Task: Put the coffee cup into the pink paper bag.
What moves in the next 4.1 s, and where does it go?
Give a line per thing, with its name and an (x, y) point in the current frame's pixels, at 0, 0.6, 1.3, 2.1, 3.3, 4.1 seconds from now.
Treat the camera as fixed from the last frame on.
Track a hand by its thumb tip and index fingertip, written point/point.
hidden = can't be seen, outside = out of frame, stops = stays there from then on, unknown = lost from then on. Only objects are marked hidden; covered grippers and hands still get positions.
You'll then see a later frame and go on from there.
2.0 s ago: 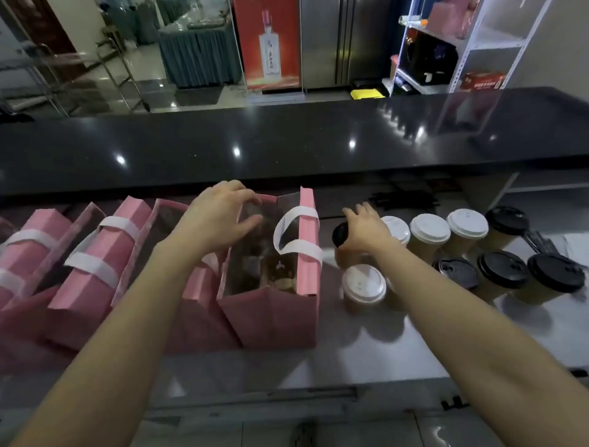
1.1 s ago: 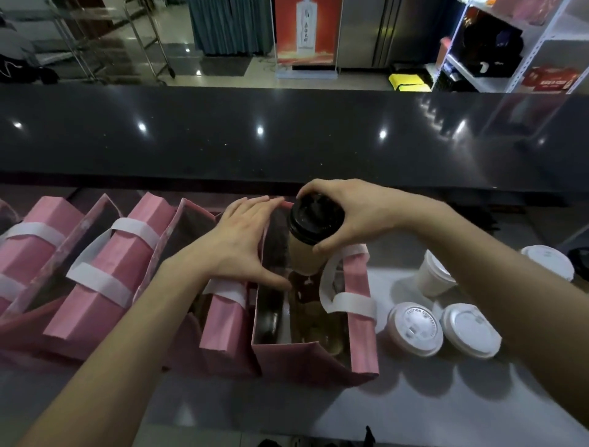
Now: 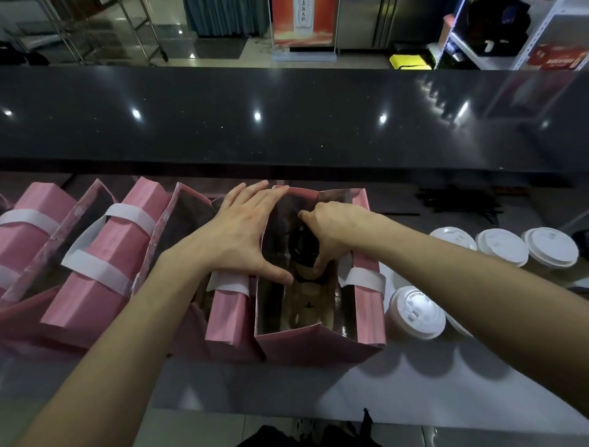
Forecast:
paper coffee cup with white lid: (414, 315) (414, 315) (414, 315) (409, 263) (306, 299) (304, 312)
left hand: (295, 276)/(287, 183) (292, 273)/(286, 182) (317, 232)/(320, 187) (326, 230)/(333, 192) (288, 338)/(270, 225) (296, 331)/(281, 228)
right hand: (313, 268)/(307, 221) (315, 265)/(304, 223) (336, 183)/(331, 176) (395, 282)/(414, 241) (316, 314)/(284, 262) (315, 326)/(281, 276)

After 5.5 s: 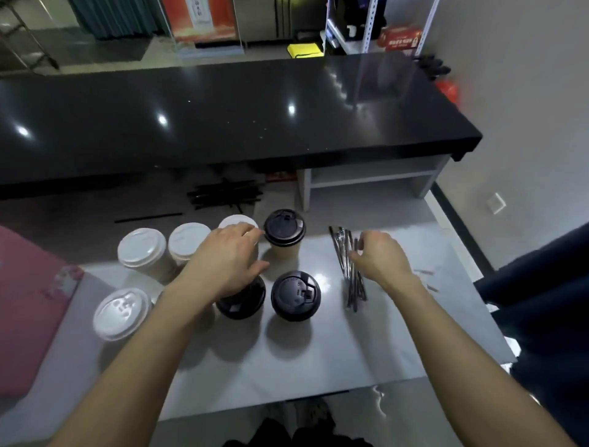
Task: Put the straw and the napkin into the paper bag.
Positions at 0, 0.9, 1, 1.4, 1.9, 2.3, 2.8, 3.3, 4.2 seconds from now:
wrapped black straws: (351, 265) (346, 245) (338, 243) (335, 248) (367, 242) (352, 239) (367, 227) (344, 212) (363, 197)
white paper napkin: hidden hidden hidden hidden hidden (393, 252) (402, 255) (370, 224) (386, 226)
left hand: (268, 260)/(260, 230) (349, 230)/(350, 239) (340, 231)/(343, 240) (339, 233)/(341, 241) (373, 231)/(372, 235) (353, 226)/(360, 238) (386, 250)/(385, 224) (358, 223)/(356, 223) (380, 215)/(375, 213)
right hand: (355, 252)/(363, 256) (357, 243)/(356, 252) (368, 243)/(368, 256) (370, 254)/(371, 263) (376, 244)/(378, 251) (405, 257)/(400, 251) (413, 239)/(409, 240) (396, 267)/(394, 263) (401, 219)/(398, 216)

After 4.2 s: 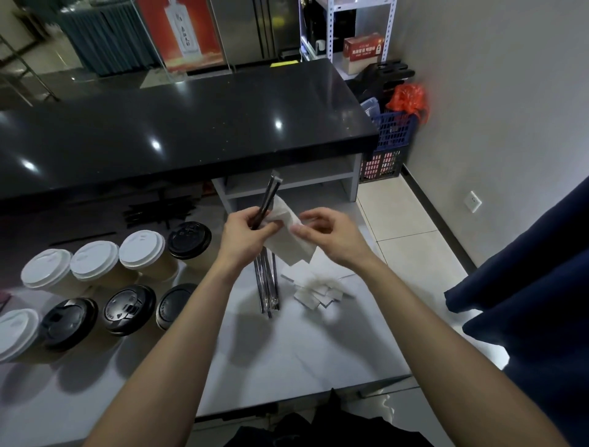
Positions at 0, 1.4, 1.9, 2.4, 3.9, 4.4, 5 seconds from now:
pink bag with white handles and cat print: outside outside outside outside (49, 304) (64, 300) (41, 304)
wrapped black straws: (265, 205) (260, 227) (44, 223) outside outside outside hidden
white paper napkin: (287, 232) (264, 199) (34, 196) outside outside outside hidden
left hand: (281, 222)/(277, 220) (261, 221)/(256, 223) outside/(8, 228) outside outside outside outside
right hand: (294, 225)/(300, 222) (265, 199)/(276, 215) (35, 201)/(38, 198) outside outside outside outside

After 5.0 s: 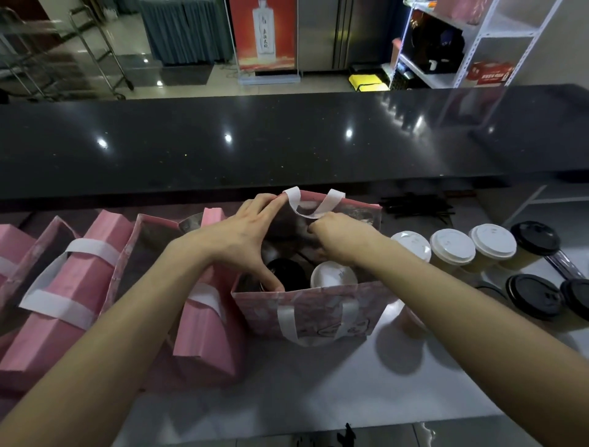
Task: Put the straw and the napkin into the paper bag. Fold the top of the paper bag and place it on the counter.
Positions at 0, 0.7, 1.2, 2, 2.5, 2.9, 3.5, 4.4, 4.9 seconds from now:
pink bag with white handles and cat print: (311, 281) (296, 277) (294, 269) (302, 266) (306, 273) (307, 270) (309, 271) (313, 273) (316, 273)
left hand: (282, 293)/(291, 191) (302, 231)/(301, 225) (285, 320)/(261, 257) (282, 281)/(277, 248) (289, 265)/(264, 218) (298, 261)/(301, 241) (300, 263)/(304, 230) (307, 241)/(305, 219) (310, 256)/(310, 228)
right hand: (325, 245)/(324, 244) (397, 302)/(399, 204) (397, 290)/(392, 233) (396, 277)/(379, 243) (385, 262)/(389, 218) (384, 262)/(378, 224) (383, 259)/(374, 215) (383, 250)/(372, 227) (381, 251)/(373, 226)

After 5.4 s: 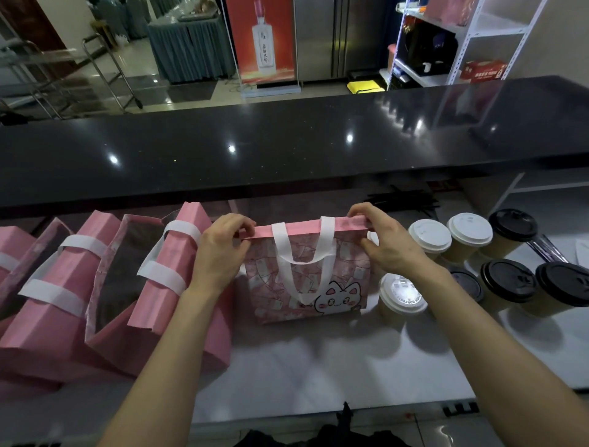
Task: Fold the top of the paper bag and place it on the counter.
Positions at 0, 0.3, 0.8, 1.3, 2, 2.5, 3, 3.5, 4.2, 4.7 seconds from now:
pink bag with white handles and cat print: (308, 270) (306, 269) (308, 270) (303, 271) (303, 276) (301, 272) (297, 275) (288, 269) (288, 266) (296, 272)
left hand: (245, 240)/(250, 233) (245, 246)/(253, 234) (260, 241)/(260, 225) (253, 236)/(252, 234) (286, 240)/(281, 238) (248, 239)/(257, 233) (249, 234)/(253, 226) (277, 325)/(261, 321) (254, 333)/(242, 324) (286, 382)/(259, 297)
right hand: (360, 239)/(350, 217) (350, 245)/(353, 228) (347, 235)/(347, 215) (349, 232)/(353, 230) (306, 239)/(310, 238) (337, 245)/(349, 232) (311, 268)/(333, 282) (335, 302)/(340, 305) (327, 320)/(340, 309) (307, 354)/(350, 287)

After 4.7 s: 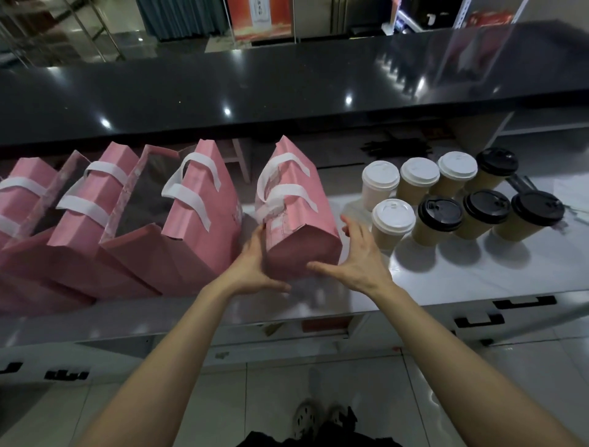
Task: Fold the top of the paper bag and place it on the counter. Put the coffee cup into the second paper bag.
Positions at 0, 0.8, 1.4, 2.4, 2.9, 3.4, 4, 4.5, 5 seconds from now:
pink bag with white handles and cat print: (296, 214) (333, 131) (495, 24) (548, 35) (544, 31) stops
pink bag with white handles and cat print: (175, 221) (175, 221) (175, 221) (175, 221) (175, 221) (175, 221) (191, 235) (243, 220) (325, 207)
left hand: (290, 289)/(265, 225) (321, 203)/(292, 118) (547, 77)/outside outside/(570, 4) (462, 140)/(444, 115) (303, 181)/(292, 155) (140, 174)/(142, 165) (143, 164)/(154, 154) (235, 166)/(240, 155)
right hand: (308, 261)/(346, 213) (346, 200)/(386, 125) (544, 68)/outside outside (513, 137)/(501, 114) (351, 184)/(349, 160) (170, 172)/(205, 154) (223, 179)/(226, 152) (315, 132)/(293, 134)

